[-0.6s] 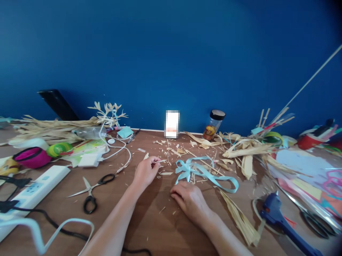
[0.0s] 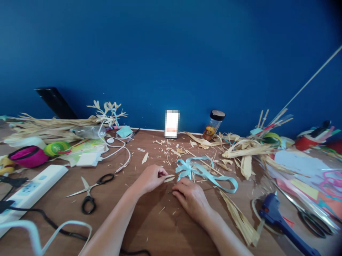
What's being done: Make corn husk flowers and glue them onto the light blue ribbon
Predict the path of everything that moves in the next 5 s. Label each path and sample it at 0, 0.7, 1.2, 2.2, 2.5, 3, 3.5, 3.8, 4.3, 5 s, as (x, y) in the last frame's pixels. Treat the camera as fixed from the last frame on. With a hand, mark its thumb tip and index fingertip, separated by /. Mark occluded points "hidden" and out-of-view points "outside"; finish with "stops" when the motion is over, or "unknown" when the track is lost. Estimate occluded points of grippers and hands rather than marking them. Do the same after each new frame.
blue hot glue gun: (274, 214) (274, 214) (274, 214) (315, 220) (277, 204) (203, 199) (203, 198) stops
small corn husk petal: (170, 176) (170, 175) (173, 167) (176, 165) (179, 170) (176, 170) (178, 173) stops
left hand: (165, 176)/(168, 179) (167, 178)/(168, 180) (172, 171)/(171, 174) (177, 172)/(176, 170) (180, 176)/(179, 178) (178, 178)/(177, 180) (178, 178)/(177, 180) (178, 178)/(178, 182) stops
right hand: (177, 191)/(173, 191) (180, 187)/(176, 188) (228, 212)/(221, 202) (310, 242)/(312, 222) (268, 221)/(260, 220) (204, 217)/(199, 221) (205, 212)/(196, 206) (205, 211)/(197, 211) (203, 211)/(200, 223) (204, 210)/(200, 222)

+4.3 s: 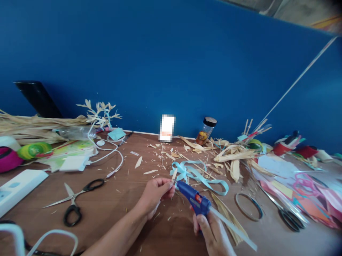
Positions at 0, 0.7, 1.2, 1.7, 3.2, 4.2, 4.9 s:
blue hot glue gun: (197, 201) (197, 199) (197, 200) (198, 200) (250, 199) (253, 208) (253, 207)
small corn husk petal: (175, 176) (175, 176) (175, 175) (175, 176) (171, 171) (154, 158) (142, 155)
left hand: (174, 182)/(174, 186) (175, 183)/(175, 187) (175, 182)/(175, 186) (176, 183)/(175, 187) (172, 179)/(171, 181) (157, 168)/(155, 166) (147, 162)/(146, 162)
right hand: (199, 214)/(196, 227) (200, 213)/(196, 226) (200, 213)/(195, 224) (199, 214)/(195, 224) (252, 216)/(257, 208) (263, 223)/(263, 207) (171, 182)/(168, 184)

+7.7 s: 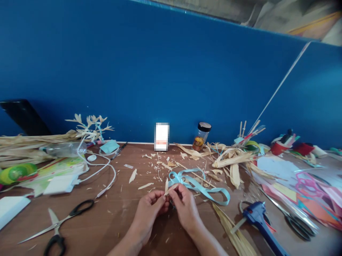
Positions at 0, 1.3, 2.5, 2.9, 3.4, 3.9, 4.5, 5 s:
small corn husk petal: (166, 186) (167, 188) (169, 191) (168, 191) (167, 190) (153, 177) (153, 177) (159, 182)
small corn husk petal: (172, 188) (171, 189) (172, 188) (171, 189) (170, 189) (156, 178) (156, 177) (162, 182)
left hand: (169, 196)/(168, 195) (168, 197)/(168, 200) (170, 198)/(170, 199) (170, 198)/(168, 202) (168, 197)/(168, 198) (155, 186)/(153, 185) (155, 187)/(154, 185) (163, 191)/(162, 190)
right hand: (172, 190)/(170, 196) (171, 191)/(171, 196) (173, 189)/(174, 183) (172, 189)/(174, 183) (172, 189)/(174, 183) (175, 193)/(173, 190) (167, 211)/(166, 212) (168, 194)/(167, 192)

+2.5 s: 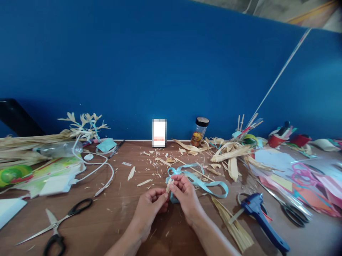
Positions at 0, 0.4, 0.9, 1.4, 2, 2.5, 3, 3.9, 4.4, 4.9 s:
small corn husk petal: (168, 187) (167, 187) (166, 186) (151, 174) (151, 174) (157, 178) (161, 180) stops
small corn husk petal: (170, 184) (169, 185) (169, 185) (154, 174) (154, 174) (160, 178) stops
left hand: (169, 194)/(168, 195) (168, 194)/(167, 197) (167, 193)/(167, 194) (154, 183)/(152, 182) (154, 183)/(152, 182) (161, 188)/(160, 186) (164, 189)/(163, 187) (163, 189)/(162, 186) (163, 188)/(163, 186) (163, 189)/(164, 188)
right hand: (171, 184)/(172, 179) (170, 185)/(172, 179) (170, 185)/(172, 179) (174, 189)/(171, 185) (166, 207)/(165, 207) (166, 190)/(165, 188) (167, 186)/(169, 186) (165, 188)/(166, 190) stops

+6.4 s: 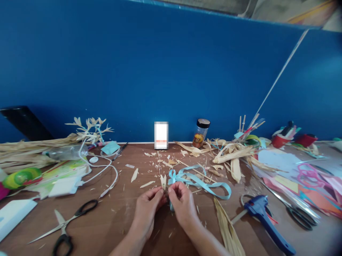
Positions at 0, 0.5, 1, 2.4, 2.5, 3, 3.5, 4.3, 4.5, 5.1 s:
small corn husk petal: (162, 181) (162, 181) (162, 181) (161, 179) (159, 179) (160, 179) (162, 179) (169, 186) stops
small corn husk petal: (165, 181) (164, 181) (164, 181) (163, 179) (161, 179) (163, 179) (165, 179) (171, 185) stops
left hand: (165, 190)/(164, 188) (166, 190)/(165, 189) (165, 190)/(165, 190) (163, 188)/(163, 187) (162, 188)/(161, 185) (163, 188)/(163, 186) (164, 189)/(164, 187) (168, 191)/(170, 197) (169, 192)/(170, 200) (169, 192)/(169, 196)
right hand: (171, 188)/(171, 192) (171, 188)/(170, 193) (169, 191)/(168, 195) (167, 189)/(165, 192) (168, 189)/(165, 192) (166, 191)/(164, 197) (166, 191)/(165, 199) (172, 184)/(172, 193) stops

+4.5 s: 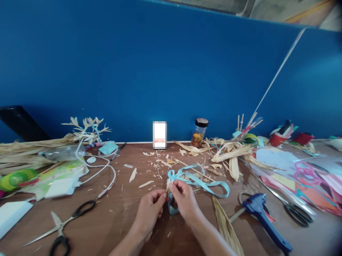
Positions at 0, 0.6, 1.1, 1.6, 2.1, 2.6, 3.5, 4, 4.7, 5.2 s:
small corn husk petal: (168, 186) (167, 185) (167, 185) (164, 183) (161, 182) (162, 181) (166, 183) (165, 185) (163, 183) (163, 182)
left hand: (168, 192)/(169, 199) (167, 191)/(167, 196) (166, 191)/(167, 195) (164, 190)/(165, 193) (162, 189)/(163, 191) (164, 189)/(164, 190) (167, 193)/(168, 192) (166, 192)/(166, 194) (164, 190)/(165, 192) (165, 191)/(165, 189)
right hand: (170, 184)/(170, 193) (170, 186)/(169, 194) (169, 186)/(171, 194) (169, 185)/(168, 191) (165, 193)/(167, 192) (167, 189)/(166, 191) (170, 185)/(170, 190) (168, 187)/(168, 192) (169, 186)/(168, 189) (168, 190)/(167, 191)

